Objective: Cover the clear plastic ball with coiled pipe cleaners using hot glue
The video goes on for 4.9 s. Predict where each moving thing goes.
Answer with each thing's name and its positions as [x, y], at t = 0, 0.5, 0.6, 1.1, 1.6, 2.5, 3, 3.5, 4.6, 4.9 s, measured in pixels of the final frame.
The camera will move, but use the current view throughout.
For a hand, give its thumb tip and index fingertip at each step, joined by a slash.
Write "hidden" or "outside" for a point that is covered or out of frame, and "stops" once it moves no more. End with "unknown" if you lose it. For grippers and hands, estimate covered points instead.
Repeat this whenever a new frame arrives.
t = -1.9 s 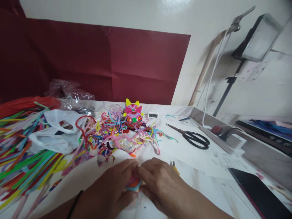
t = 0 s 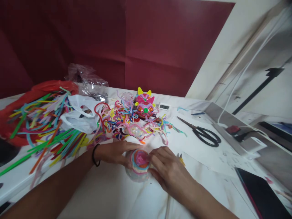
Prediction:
left hand: [137, 172]/[147, 154] [139, 173]/[150, 154] [141, 179]/[151, 154] [142, 170]/[150, 156] [142, 171]/[150, 157] [142, 170]/[150, 159] [140, 170]/[149, 156] [140, 168]/[150, 158] [141, 169]/[153, 156] [141, 170]/[152, 156]
right hand: [149, 165]/[147, 166] [150, 163]/[147, 166] [150, 163]/[148, 167] [151, 162]/[148, 165] [152, 161]/[146, 165] [152, 163]/[147, 166] [149, 162]/[147, 165] [148, 162]/[145, 161] [153, 164]/[146, 160] [154, 164]/[147, 158]

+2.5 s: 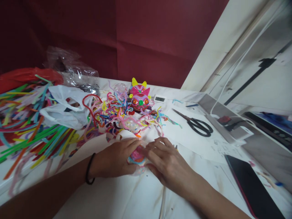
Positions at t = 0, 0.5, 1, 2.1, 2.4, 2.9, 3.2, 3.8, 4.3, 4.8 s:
right hand: [148, 158]/[143, 160] [145, 157]/[143, 159] [144, 157]/[140, 156] [148, 158]/[142, 155] [150, 158]/[143, 152] [148, 157]/[142, 153] [147, 156]/[140, 151] [146, 156]/[139, 152] [141, 156]/[136, 154] [143, 155]/[137, 152]

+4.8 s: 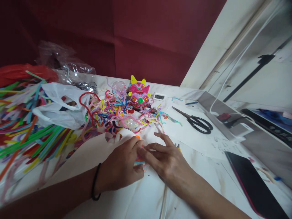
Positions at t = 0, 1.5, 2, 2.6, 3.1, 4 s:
clear plastic ball with coiled pipe cleaners: [140, 161] [140, 158] [141, 160] [141, 154] [141, 156] [141, 157]
left hand: [135, 165]/[146, 154] [135, 164]/[147, 150] [139, 164]/[149, 147] [138, 162]/[146, 144] [139, 165]/[146, 142] [136, 171]/[148, 137]
right hand: [144, 155]/[138, 151] [149, 157]/[139, 149] [151, 156]/[141, 150] [159, 147]/[151, 140] [160, 146]/[151, 141] [176, 192]/[166, 195]

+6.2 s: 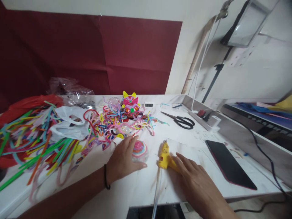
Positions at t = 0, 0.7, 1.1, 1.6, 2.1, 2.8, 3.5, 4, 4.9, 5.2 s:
clear plastic ball with coiled pipe cleaners: [139, 152] [138, 153] [139, 157] [138, 158] [137, 157] [136, 157] [138, 160] [138, 160] [139, 159] [140, 157]
white paper sheet: [114, 190] [114, 190] [114, 190] [106, 191] [108, 187] [116, 176] [127, 189] stops
pink and purple pipe cleaner ornament: hidden hidden hidden hidden hidden [94, 149] [111, 140] [98, 148] [96, 145] [96, 145]
left hand: [143, 165]/[140, 137] [134, 167]/[143, 133] [124, 167]/[134, 139] outside/[101, 208] [77, 210]/[102, 201] [142, 209]/[144, 184] [110, 138]/[116, 138] [94, 148]/[97, 150] [133, 169]/[136, 146] [140, 168]/[139, 143]
right hand: [186, 174]/[172, 157] [186, 179]/[175, 164] [176, 182]/[166, 169] [144, 172]/[138, 143] [142, 168]/[137, 139] [138, 170]/[138, 138] [159, 189]/[151, 190] [168, 196]/[157, 185] unknown

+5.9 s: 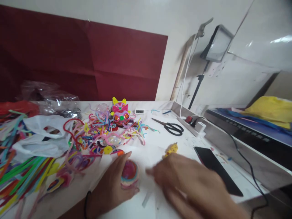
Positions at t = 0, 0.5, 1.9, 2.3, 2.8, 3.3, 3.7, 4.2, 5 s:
pink pipe cleaner: [139, 136] [140, 135] [133, 139] [134, 149] [132, 134] [133, 122] [139, 120] [139, 121] [147, 118]
light blue pipe cleaner: [153, 129] [141, 125] [148, 134] [143, 136] [144, 131] [145, 128] [144, 137] [140, 138] [144, 133]
left hand: [132, 182]/[129, 154] [116, 163]/[118, 150] [122, 151]/[124, 140] [124, 150]/[124, 161] [108, 141]/[112, 147] [106, 138]/[109, 141] [102, 133]/[102, 127] [139, 129]/[138, 126] [143, 123]/[142, 119]
right hand: [163, 184]/[150, 178] [139, 129]/[141, 127] [143, 145]/[142, 142] [136, 145]/[135, 146] [126, 127]/[126, 123] [134, 115]/[135, 113] [139, 116]/[138, 115] [140, 117]/[138, 117] [150, 112]/[149, 112]

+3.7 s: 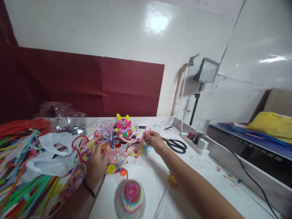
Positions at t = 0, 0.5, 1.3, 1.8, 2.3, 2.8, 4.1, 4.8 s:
pink pipe cleaner: [143, 137] [143, 138] [150, 135] [151, 133] [149, 137] [157, 139] [151, 142] [150, 141]
light blue pipe cleaner: [148, 155] [145, 156] [149, 151] [148, 155] [158, 177] stops
short orange pipe cleaner: [140, 148] hidden hidden [151, 162] stops
left hand: [108, 150]/[109, 145] [143, 147]/[142, 143] [147, 140]/[146, 136] [149, 132]/[147, 129] [147, 131]/[145, 129] [155, 134]/[154, 132] [149, 145]/[148, 142] [147, 146]/[146, 141]
right hand: [143, 133]/[142, 132] [144, 134]/[142, 134] [153, 130]/[152, 129] [151, 131]/[149, 130] [153, 142]/[157, 142] [162, 139]/[166, 141] [148, 141]/[148, 141] [148, 142]/[147, 142]

